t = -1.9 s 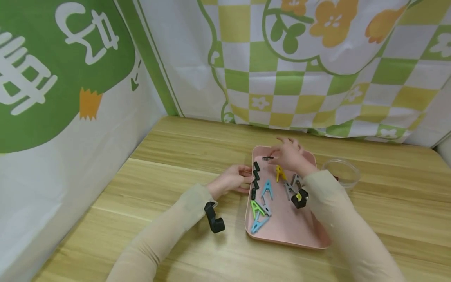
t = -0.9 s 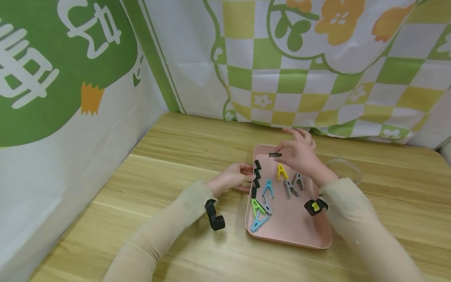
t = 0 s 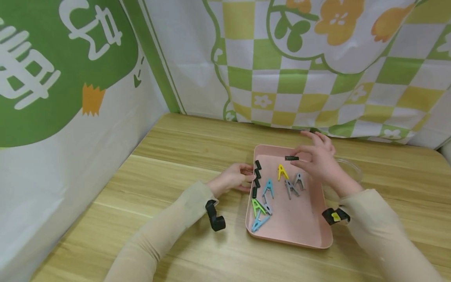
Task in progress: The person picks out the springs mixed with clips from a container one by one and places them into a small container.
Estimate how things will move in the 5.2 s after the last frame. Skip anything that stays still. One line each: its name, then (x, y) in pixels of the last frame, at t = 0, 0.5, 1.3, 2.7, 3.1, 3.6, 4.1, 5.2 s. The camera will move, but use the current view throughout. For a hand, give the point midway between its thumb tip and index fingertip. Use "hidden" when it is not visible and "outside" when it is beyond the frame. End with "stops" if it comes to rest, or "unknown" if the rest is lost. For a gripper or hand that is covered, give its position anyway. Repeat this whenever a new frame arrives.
black coil spring: (292, 158) (302, 157) (331, 161) hidden (338, 194) stops
right hand: (284, 160) (294, 159) (322, 163) (329, 165) (329, 163) (320, 160) (302, 155) (275, 158)

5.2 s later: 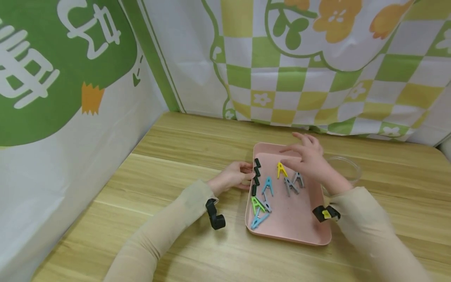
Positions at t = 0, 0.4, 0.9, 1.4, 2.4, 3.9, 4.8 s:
black coil spring: (257, 163) (257, 163) (257, 163) (257, 163) (258, 163) (262, 161) (266, 155)
right hand: (274, 156) (265, 160) (257, 161) (254, 161) (252, 162) (256, 160) (261, 154)

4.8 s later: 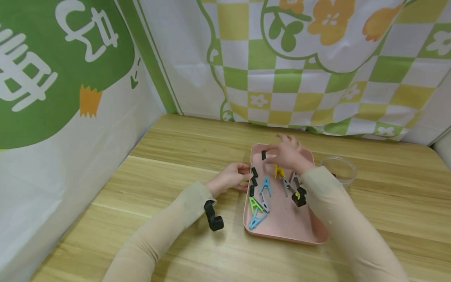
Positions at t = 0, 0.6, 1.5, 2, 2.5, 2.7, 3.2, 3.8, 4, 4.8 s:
black coil spring: (264, 155) (264, 153) (271, 150) (281, 148) (297, 146) (306, 145) (326, 146) (340, 153) (340, 157) (320, 179)
right hand: (258, 155) (258, 153) (266, 152) (276, 151) (290, 149) (300, 147) (319, 147) (332, 154) (332, 158) (326, 158)

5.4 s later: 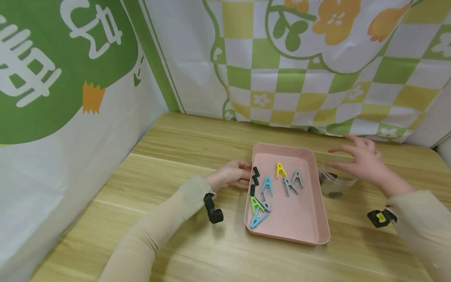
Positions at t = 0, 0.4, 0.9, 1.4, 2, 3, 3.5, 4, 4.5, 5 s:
right hand: (320, 157) (314, 152) (300, 149) (278, 152) (256, 159) (251, 169) stops

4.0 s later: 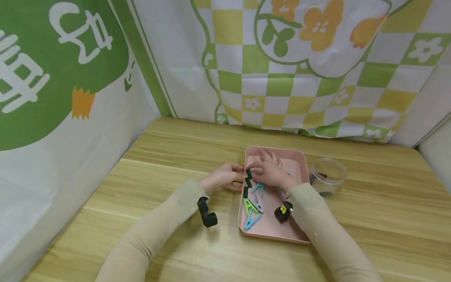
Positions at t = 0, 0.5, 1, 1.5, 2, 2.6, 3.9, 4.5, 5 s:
black coil spring: (249, 174) (249, 174) (249, 174) (249, 174) (250, 171) (251, 168) (253, 160) (258, 157) (264, 156)
right hand: (243, 173) (244, 173) (244, 173) (243, 173) (244, 171) (245, 168) (248, 159) (253, 157) (258, 156)

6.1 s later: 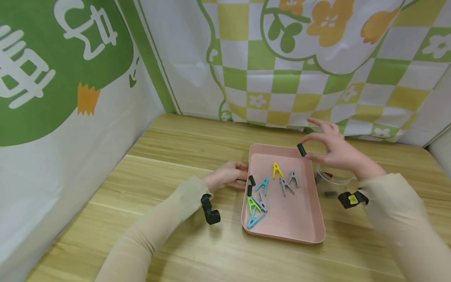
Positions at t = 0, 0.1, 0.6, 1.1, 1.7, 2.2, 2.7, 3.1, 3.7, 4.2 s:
black coil spring: (302, 150) (305, 150) (322, 155) (333, 157) (334, 161) (335, 175) (336, 189) stops
right hand: (294, 151) (298, 151) (314, 156) (325, 158) (326, 162) (324, 160) (319, 159) (316, 157) (305, 158) (288, 162)

